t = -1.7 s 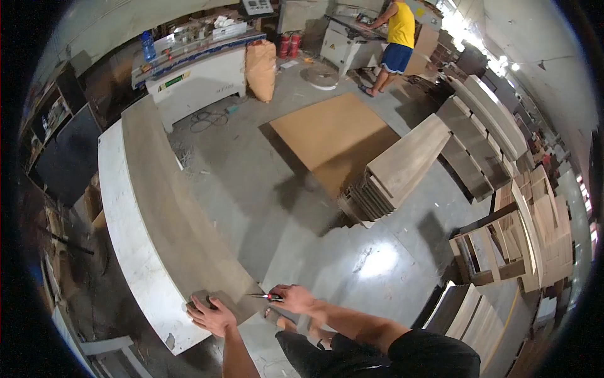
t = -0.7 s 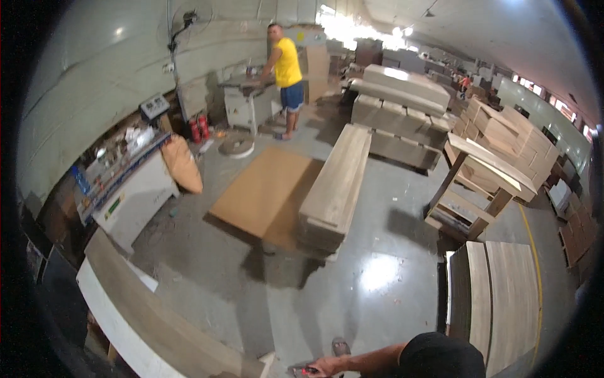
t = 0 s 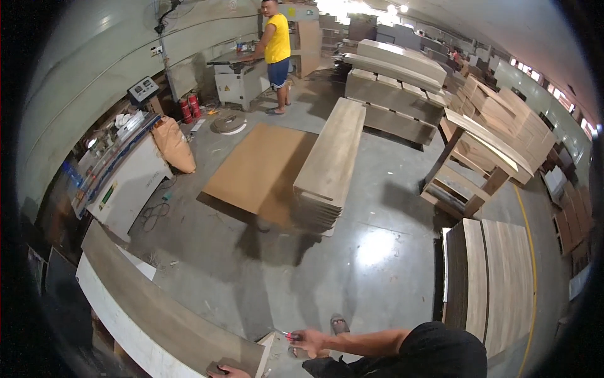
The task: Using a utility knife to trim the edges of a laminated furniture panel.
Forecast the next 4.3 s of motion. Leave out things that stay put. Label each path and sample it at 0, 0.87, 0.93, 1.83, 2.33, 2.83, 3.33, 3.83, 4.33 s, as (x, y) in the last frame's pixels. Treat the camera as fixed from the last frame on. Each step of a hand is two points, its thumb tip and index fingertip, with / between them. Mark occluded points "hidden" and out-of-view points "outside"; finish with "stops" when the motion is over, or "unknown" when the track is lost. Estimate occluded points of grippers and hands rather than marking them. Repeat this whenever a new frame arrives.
red and black utility knife: (293, 336) (259, 337) (260, 337) (260, 339) (308, 339) (347, 336) (369, 306) (386, 308) (383, 309)
right hand: (291, 344)/(291, 341) (257, 344)/(256, 338) (257, 343)/(257, 338) (258, 346)/(256, 339) (305, 346)/(305, 341) (352, 334)/(352, 330) (366, 313)/(367, 311) (381, 315)/(381, 316) (381, 318)/(383, 315)

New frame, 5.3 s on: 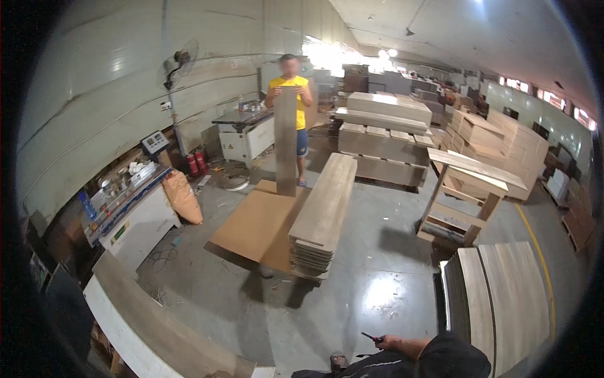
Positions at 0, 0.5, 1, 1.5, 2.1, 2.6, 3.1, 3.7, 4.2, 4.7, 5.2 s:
red and black utility knife: (377, 339) (369, 340) (370, 341) (371, 341) (370, 341) (363, 345) (342, 356) (264, 355) (269, 356) (273, 362) (275, 361)
right hand: (373, 346)/(375, 344) (365, 347)/(369, 346) (368, 346)/(371, 345) (368, 346)/(370, 346) (366, 347)/(368, 345) (360, 352)/(365, 350) (341, 364)/(349, 362) (260, 361)/(264, 359) (267, 362)/(269, 358) (272, 367)/(271, 360) (274, 365)/(274, 356)

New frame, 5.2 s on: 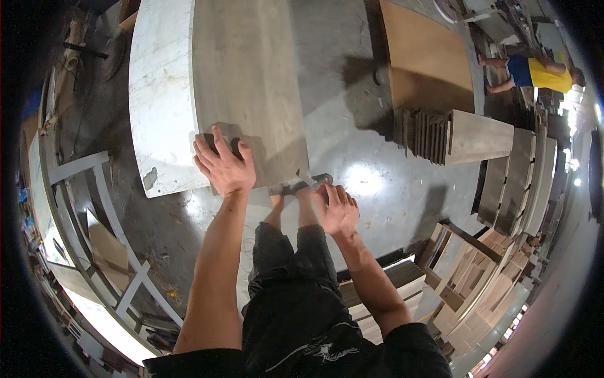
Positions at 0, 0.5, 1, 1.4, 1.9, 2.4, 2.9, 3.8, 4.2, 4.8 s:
red and black utility knife: (321, 191) (312, 143) (323, 171) (328, 168) (309, 119) (304, 50) outside outside outside outside
right hand: (315, 195)/(326, 184) (309, 145)/(318, 141) (310, 170)/(312, 170) (324, 172)/(324, 167) (310, 123)/(317, 117) (299, 52)/(309, 54) outside outside outside outside

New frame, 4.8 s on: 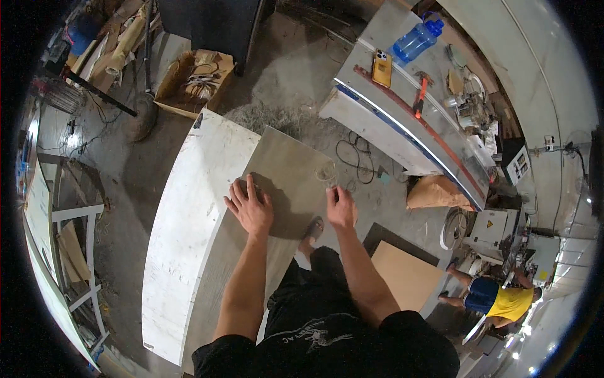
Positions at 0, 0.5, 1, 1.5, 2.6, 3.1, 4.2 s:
red and black utility knife: (335, 193) (390, 198) (340, 199) (349, 177) (320, 148) (325, 147) (349, 149)
right hand: (331, 188)/(336, 186) (407, 180)/(395, 179) (336, 202)/(340, 193) (345, 181)/(348, 171) (319, 154)/(316, 143) (323, 152)/(319, 140) (327, 139)/(322, 136)

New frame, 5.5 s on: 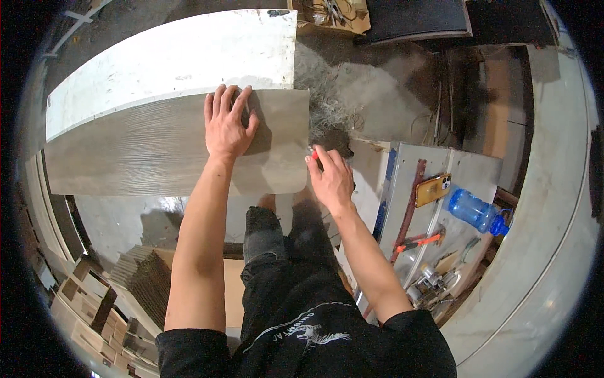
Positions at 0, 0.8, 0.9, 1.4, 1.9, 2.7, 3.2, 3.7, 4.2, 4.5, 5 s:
red and black utility knife: (316, 157) (316, 159) (315, 150) (315, 164) (330, 173) (362, 168) (366, 136) (324, 102) (327, 111) (326, 111) (333, 103)
left hand: (251, 112)/(249, 87) (251, 115)/(249, 87) (251, 114)/(249, 87) (252, 115)/(250, 88) (266, 116)/(257, 92) (312, 135)/(307, 143) (233, 82)/(212, 69) (227, 90)/(208, 72) stops
right hand: (310, 159)/(318, 148) (309, 168)/(317, 156) (309, 156)/(317, 145) (310, 162)/(317, 152) (337, 144)/(318, 147) (367, 139)/(356, 144) (357, 131)/(356, 124) (312, 99)/(314, 99) (316, 104)/(315, 107) (313, 104)/(310, 109) (339, 108)/(334, 98)

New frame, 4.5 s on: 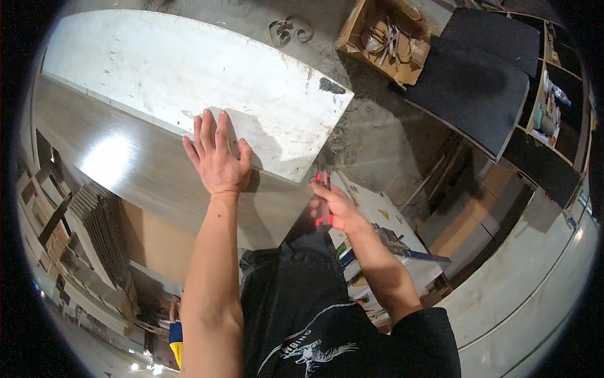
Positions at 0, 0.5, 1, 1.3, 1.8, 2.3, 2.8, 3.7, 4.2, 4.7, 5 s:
red and black utility knife: (323, 195) (331, 206) (329, 203) (330, 203) (329, 199) (347, 189) (338, 200) (324, 263) (298, 275) (311, 234) (355, 198)
left hand: (238, 140)/(224, 110) (240, 139)/(226, 111) (241, 140)/(227, 111) (241, 140)/(227, 110) (242, 140)/(227, 111) (241, 141)/(228, 111) (234, 139)/(221, 111) (330, 227)/(319, 223) (319, 170)/(326, 139) (270, 162)/(274, 139) (270, 162)/(275, 138)
right hand: (315, 184)/(311, 181) (334, 216)/(335, 200) (336, 216)/(339, 204) (337, 213)/(339, 202) (339, 210)/(339, 202) (346, 195)/(348, 186) (335, 189)/(331, 185) (325, 252)/(318, 250) (313, 262)/(307, 255) (288, 222)/(295, 220) (315, 172)/(323, 177)

